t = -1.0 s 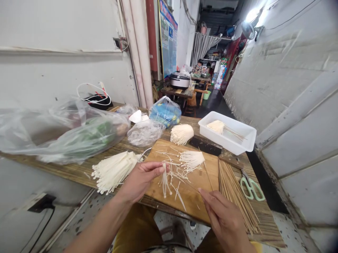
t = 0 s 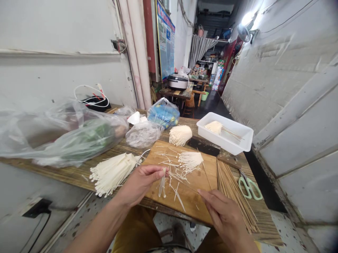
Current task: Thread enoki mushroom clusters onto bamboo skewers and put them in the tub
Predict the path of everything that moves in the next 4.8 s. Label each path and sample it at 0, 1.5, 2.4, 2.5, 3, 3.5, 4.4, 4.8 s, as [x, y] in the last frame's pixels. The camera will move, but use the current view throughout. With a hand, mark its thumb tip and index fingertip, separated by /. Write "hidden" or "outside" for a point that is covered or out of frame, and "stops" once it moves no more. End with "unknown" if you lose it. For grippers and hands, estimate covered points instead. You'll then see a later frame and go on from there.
thin enoki cluster: [162, 183] [182, 197] [184, 191] [184, 192] [184, 194] [183, 195] [195, 193] [196, 192]
medium enoki cluster: hidden hidden hidden hidden hidden [107, 157] [171, 168] [170, 172]
left hand: [166, 172]/[168, 170] [191, 188]/[191, 186] [122, 168]/[124, 163] [123, 168]/[124, 163] [122, 167]/[121, 171] [106, 149]/[110, 144] [167, 159]/[166, 155] [167, 161]/[168, 158]
right hand: [209, 200]/[196, 192] [196, 191]/[191, 193] [196, 194]/[192, 191] [196, 194]/[192, 192] [195, 197]/[191, 195] [193, 196]/[189, 195] [206, 194]/[200, 193] [206, 193]/[200, 191]

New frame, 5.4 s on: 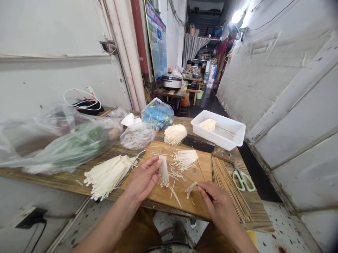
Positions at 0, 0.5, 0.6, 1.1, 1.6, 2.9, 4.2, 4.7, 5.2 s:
bamboo skewer: [196, 183] [198, 183] [199, 184] [199, 182] [200, 182] [190, 175] [195, 181] stops
thin enoki cluster: [191, 188] [194, 189] [195, 190] [196, 191] [194, 194] [183, 187] [188, 189] stops
medium enoki cluster: [164, 171] [163, 173] [163, 174] [165, 177] [164, 175] [178, 180] [185, 183] stops
left hand: [163, 162]/[162, 158] [166, 164]/[167, 161] [167, 165]/[168, 163] [169, 170]/[170, 166] [168, 166]/[167, 162] [169, 171]/[169, 162] [118, 161]/[122, 157] [119, 161]/[120, 158] [119, 160]/[115, 159]
right hand: [201, 188]/[194, 187] [204, 188]/[197, 187] [205, 187]/[197, 188] [204, 185]/[198, 189] [204, 186]/[199, 188] [192, 178]/[189, 183] [194, 187]/[194, 184] stops

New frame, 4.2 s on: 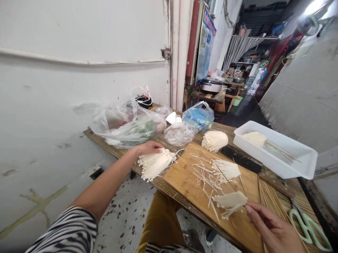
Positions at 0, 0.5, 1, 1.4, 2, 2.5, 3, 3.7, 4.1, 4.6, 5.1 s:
bamboo skewer: [245, 202] [245, 204] [246, 205] [246, 205] [250, 204] [257, 203] [267, 212] [272, 220] [274, 220] stops
thin enoki cluster: [234, 209] [235, 210] [236, 211] [236, 211] [239, 209] [246, 210] [268, 222] [275, 231] [276, 230] [276, 232] [277, 233]
medium enoki cluster: [231, 200] [231, 202] [232, 202] [232, 202] [234, 201] [241, 200] [259, 213] [264, 221] [265, 222] [265, 223] [265, 225]
wide enoki cluster: hidden hidden hidden [153, 153] [151, 138] [181, 149] [210, 189] [216, 197] [217, 198] [216, 198] [216, 201]
left hand: [162, 153]/[164, 150] [163, 153]/[163, 150] [163, 152]/[159, 150] [160, 151]/[157, 149] [152, 130]/[154, 131] [182, 139]/[185, 139] [217, 181]/[217, 176] [226, 190]/[223, 186] [226, 192]/[224, 188] [226, 192]/[224, 189] [228, 195]/[227, 193]
right hand: [246, 210]/[242, 206] [247, 213]/[242, 209] [248, 214]/[243, 210] [248, 214]/[242, 209] [252, 213]/[246, 206] [261, 210]/[253, 206] [281, 222]/[266, 222] [287, 232]/[273, 235] [288, 231]/[272, 232] [289, 233]/[273, 233] [288, 232]/[276, 237]

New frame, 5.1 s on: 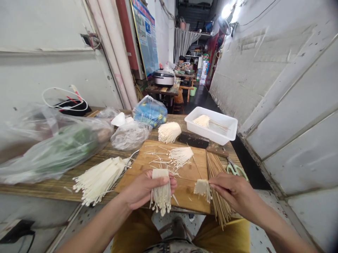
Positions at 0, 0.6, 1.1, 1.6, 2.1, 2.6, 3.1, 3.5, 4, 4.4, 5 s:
bamboo skewer: [206, 182] [204, 178] [205, 180] [204, 179] [202, 178] [203, 176] stops
wide enoki cluster: [161, 189] [163, 189] [162, 192] [163, 192] [163, 192] [165, 188] [166, 190] [167, 189] [166, 191] stops
left hand: [170, 179]/[173, 176] [174, 178]/[177, 176] [172, 182]/[175, 181] [174, 182]/[175, 180] [175, 181]/[176, 179] [170, 178]/[176, 180] [173, 179]/[179, 181] [172, 177]/[178, 177] [170, 177]/[178, 179] stops
right hand: [213, 185]/[209, 192] [210, 182]/[206, 188] [213, 182]/[207, 187] [213, 183]/[207, 188] [208, 181]/[204, 187] [210, 178]/[205, 184] [209, 179]/[206, 185] [208, 177]/[204, 182] [209, 178]/[205, 185] [209, 179]/[204, 184] [208, 177]/[207, 185]

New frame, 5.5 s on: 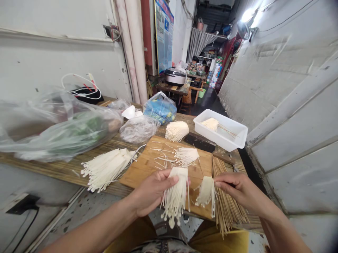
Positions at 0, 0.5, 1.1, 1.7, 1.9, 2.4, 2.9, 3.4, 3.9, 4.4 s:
left hand: [181, 178]/[187, 177] [178, 172]/[177, 175] [176, 171]/[179, 172] [176, 172]/[181, 172] [177, 174]/[182, 172] [180, 175]/[184, 174] [176, 172]/[182, 172] [177, 173]/[182, 173] [178, 174]/[183, 176] [179, 175]/[183, 178]

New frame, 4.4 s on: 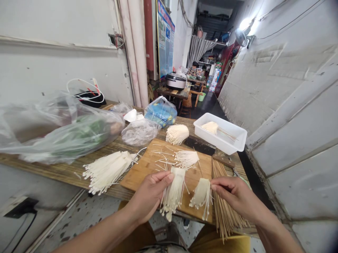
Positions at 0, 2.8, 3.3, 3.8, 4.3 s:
bamboo skewer: [206, 181] hidden [219, 174] [221, 171] [202, 174]
thin enoki cluster: [208, 198] hidden [211, 176] [210, 178] [196, 181]
medium enoki cluster: [200, 193] hidden [210, 168] [213, 166] [192, 175]
wide enoki cluster: [174, 190] hidden [205, 161] [210, 157] [183, 169]
left hand: [180, 177]/[183, 180] [125, 163]/[129, 160] unknown

